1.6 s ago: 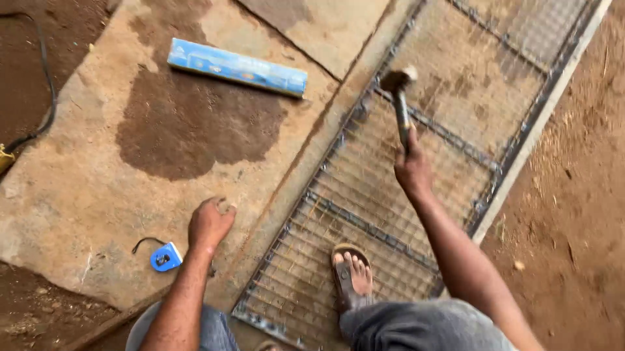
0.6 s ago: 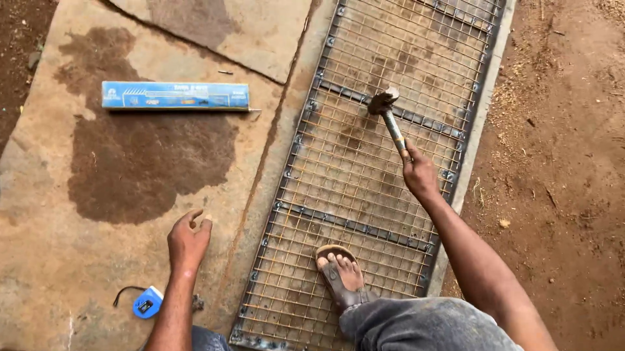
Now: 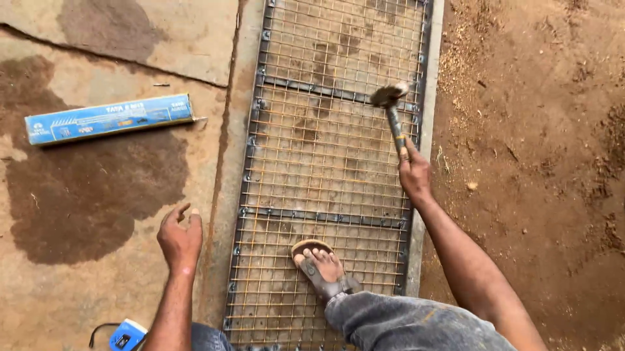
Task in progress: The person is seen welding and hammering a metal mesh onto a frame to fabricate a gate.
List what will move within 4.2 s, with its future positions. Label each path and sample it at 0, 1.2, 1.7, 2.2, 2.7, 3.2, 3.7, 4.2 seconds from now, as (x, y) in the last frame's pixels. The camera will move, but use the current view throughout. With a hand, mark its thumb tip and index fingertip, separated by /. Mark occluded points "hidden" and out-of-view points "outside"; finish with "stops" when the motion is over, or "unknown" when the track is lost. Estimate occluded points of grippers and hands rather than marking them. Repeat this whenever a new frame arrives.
hammer with black and yellow handle: (394, 117) (413, 121) (413, 117) (436, 170) (430, 202) (406, 213) (393, 209) (403, 169)
left hand: (193, 210)/(185, 202) (211, 197)/(205, 188) (212, 195)/(205, 185) (225, 193)/(220, 184) (229, 193)/(225, 182) (228, 191)/(224, 181) (215, 194)/(209, 184) (201, 205)/(195, 195)
right hand: (403, 153)/(406, 133) (422, 155)/(425, 139) (422, 154)/(426, 135) (437, 208)/(442, 192) (428, 234)/(435, 216) (414, 245)/(418, 228) (403, 238)/(409, 222) (405, 204)/(412, 183)

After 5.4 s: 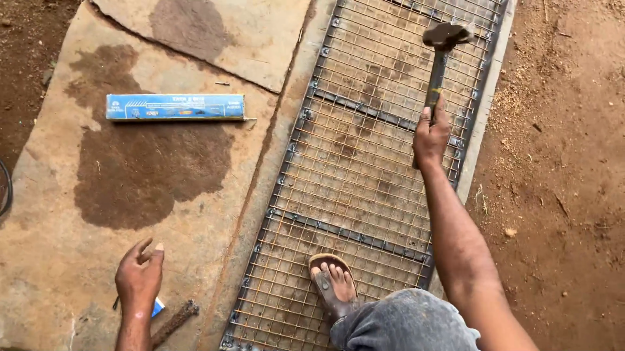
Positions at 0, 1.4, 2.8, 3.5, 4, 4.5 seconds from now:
hammer with black and yellow handle: (437, 73) (373, 46) (374, 11) (422, 23) (413, 69) (407, 108)
left hand: (161, 251)/(148, 240) (178, 261)/(166, 250) (207, 280)/(199, 275) unknown
right hand: (425, 112)/(434, 97) (370, 91)/(379, 68) (373, 47)/(382, 26) (417, 58)/(429, 44) (415, 98)/(423, 81) (410, 138)/(421, 125)

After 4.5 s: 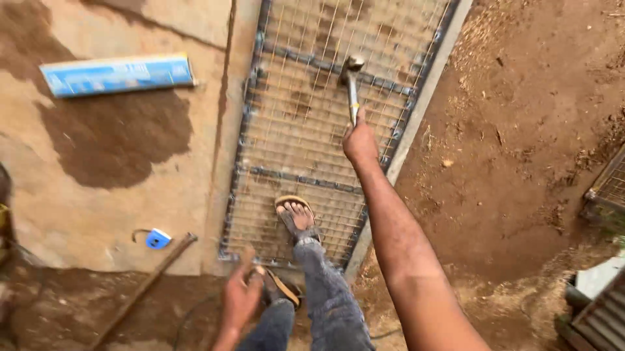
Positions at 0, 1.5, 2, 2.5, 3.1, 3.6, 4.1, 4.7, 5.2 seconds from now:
hammer with black and yellow handle: (353, 90) (443, 24) (425, 14) (411, 5) outside outside outside outside outside
left hand: (257, 270)/(247, 244) (358, 78)/(346, 64) (369, 90)/(355, 78) (372, 100)/(358, 89) (372, 98)/(360, 85) (377, 106)/(364, 95) (385, 98)/(371, 86) (389, 91)/(375, 82) (394, 88)/(382, 78)
right hand: (351, 123)/(365, 106) (415, 37)/(421, 38) (402, 35)/(408, 44) (399, 30)/(409, 39) outside/(446, 0) (446, 22)/(441, 32) (436, 11)/(439, 12) outside outside

